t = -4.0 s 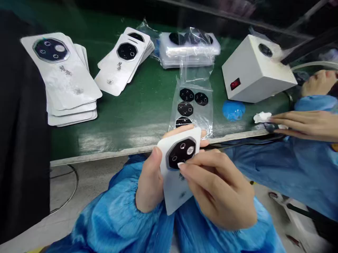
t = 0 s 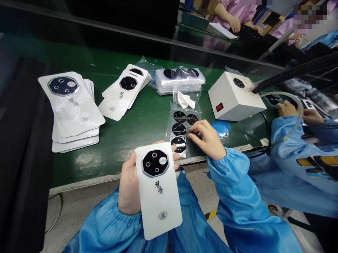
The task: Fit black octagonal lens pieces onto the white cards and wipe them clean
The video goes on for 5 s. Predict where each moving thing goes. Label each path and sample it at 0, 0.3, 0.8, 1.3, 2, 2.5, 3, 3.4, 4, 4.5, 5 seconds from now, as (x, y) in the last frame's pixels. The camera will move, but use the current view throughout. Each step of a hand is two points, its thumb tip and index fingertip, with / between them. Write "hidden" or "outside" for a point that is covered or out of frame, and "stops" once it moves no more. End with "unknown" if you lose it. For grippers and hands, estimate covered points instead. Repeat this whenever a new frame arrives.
white card with octagonal camera frame: (159, 190) (167, 198) (168, 202) (167, 203) (169, 200) (171, 193) (173, 198) (174, 198) (172, 199) (172, 200) (174, 202)
black octagonal lens piece: (193, 119) (193, 119) (193, 119) (193, 119) (194, 120) (180, 165) (176, 173) (176, 174) (175, 175) (175, 176) (176, 178)
left hand: (144, 148)/(163, 141) (153, 151)/(178, 147) (149, 157)/(185, 153) (151, 155)/(182, 150) (152, 154)/(181, 150) (158, 152)/(169, 143) (170, 173)/(177, 150) (172, 179)/(176, 151) (172, 180)/(177, 153) stops
right hand: (191, 131)/(190, 129) (192, 124)/(195, 115) (192, 125)/(194, 116) (191, 126)/(196, 115) (193, 125)/(194, 114) (182, 175)/(183, 152) (177, 185)/(176, 163) (177, 186)/(176, 165) (176, 186)/(176, 167) (177, 190)/(179, 166) (176, 191)/(179, 167)

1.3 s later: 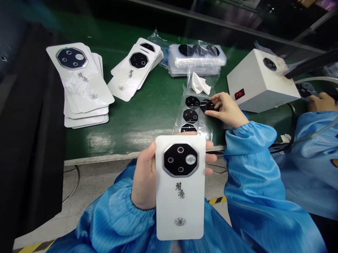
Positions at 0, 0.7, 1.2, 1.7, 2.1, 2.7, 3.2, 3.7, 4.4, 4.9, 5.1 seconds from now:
white card with octagonal camera frame: (180, 188) (181, 185) (180, 178) (184, 183) (185, 183) (184, 184) (183, 185) (185, 187) (193, 190) (196, 191) (196, 190)
black octagonal lens piece: (207, 106) (208, 107) (193, 151) (189, 159) (188, 160) (187, 161) (187, 162) (188, 163) (194, 166) (198, 169) (199, 169)
left hand: (163, 136)/(200, 134) (164, 135)/(197, 134) (169, 136)/(181, 128) (182, 158)/(190, 135) (184, 164)/(190, 135) (184, 165)/(191, 137) (183, 166)/(192, 138) (183, 167)/(190, 138) (186, 169)/(191, 140) (188, 170)/(194, 141) (190, 170)/(196, 141)
right hand: (204, 113)/(210, 101) (206, 113)/(208, 101) (193, 162)/(197, 137) (187, 171)/(189, 148) (187, 172)/(190, 150) (187, 173)/(189, 152) (187, 176)/(192, 151) (187, 177)/(192, 153) (190, 181)/(200, 155) (191, 186)/(203, 156) (193, 187)/(203, 157)

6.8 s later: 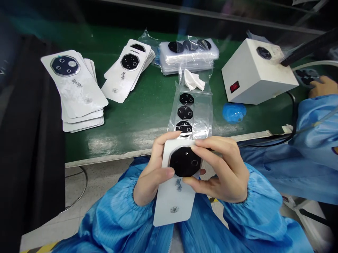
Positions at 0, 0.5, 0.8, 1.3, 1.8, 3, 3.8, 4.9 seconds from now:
white card with octagonal camera frame: (177, 183) (179, 184) (180, 185) (181, 185) (182, 183) (192, 184) (193, 188) (197, 196)
black octagonal lens piece: (185, 162) (186, 163) (186, 163) (185, 162) (185, 161) (195, 160) (194, 158) (198, 169)
left hand: (178, 170)/(178, 133) (178, 170)/(177, 134) (180, 170)/(179, 134) (180, 167)/(180, 134) (182, 168)/(178, 135) (187, 167)/(184, 128) (187, 165)/(182, 123) (192, 178)/(187, 132)
right hand: (182, 177)/(192, 150) (182, 176)/(193, 149) (182, 175)/(194, 151) (182, 174)/(192, 152) (185, 176)/(193, 151) (194, 172)/(202, 146) (193, 175)/(201, 142) (200, 185)/(208, 151)

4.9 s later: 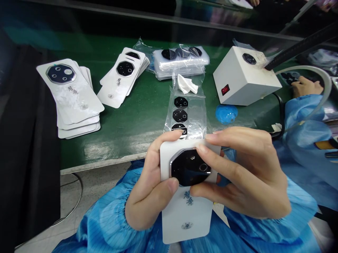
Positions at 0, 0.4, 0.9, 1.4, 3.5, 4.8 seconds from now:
white card with octagonal camera frame: (188, 192) (187, 192) (184, 196) (182, 193) (185, 201) (160, 180)
black octagonal lens piece: (191, 168) (190, 168) (188, 167) (190, 169) hidden (196, 126)
left hand: (184, 176)/(178, 134) (183, 176)/(178, 133) (184, 177)/(179, 132) (169, 157)/(180, 132) (184, 201)/(175, 143) (155, 159)/(142, 123)
right hand: (194, 183)/(198, 150) (195, 184)/(196, 151) (187, 189)/(194, 153) (188, 201)/(194, 152) unknown

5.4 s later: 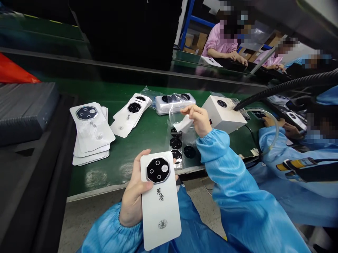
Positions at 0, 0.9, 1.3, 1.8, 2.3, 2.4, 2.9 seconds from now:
white card with octagonal camera frame: (160, 198) (167, 196) (166, 193) (163, 191) (163, 189) stops
small white wiping cloth: (183, 124) (183, 178) (177, 184) stops
left hand: (156, 179)/(148, 152) (168, 185)/(158, 157) (168, 186)/(160, 159) (154, 180)/(162, 161) (157, 185)/(164, 163) stops
right hand: (186, 113)/(190, 118) (184, 181)/(179, 177) (177, 183)/(171, 188) (170, 180)/(167, 185) stops

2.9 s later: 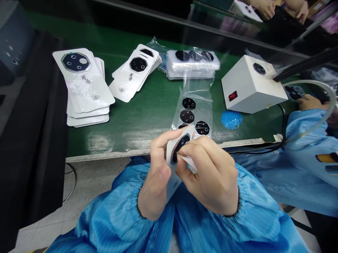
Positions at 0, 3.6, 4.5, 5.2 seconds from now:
white card with octagonal camera frame: (176, 165) (187, 194) (185, 188) (167, 165)
small white wiping cloth: (190, 163) (233, 181) (226, 173) (207, 89)
left hand: (168, 160)/(179, 133) (157, 163)/(179, 137) (153, 147)/(178, 128) (148, 131)/(151, 116)
right hand: (184, 153)/(179, 161) (218, 172)/(220, 176) (213, 166)/(216, 169) (203, 81)/(207, 78)

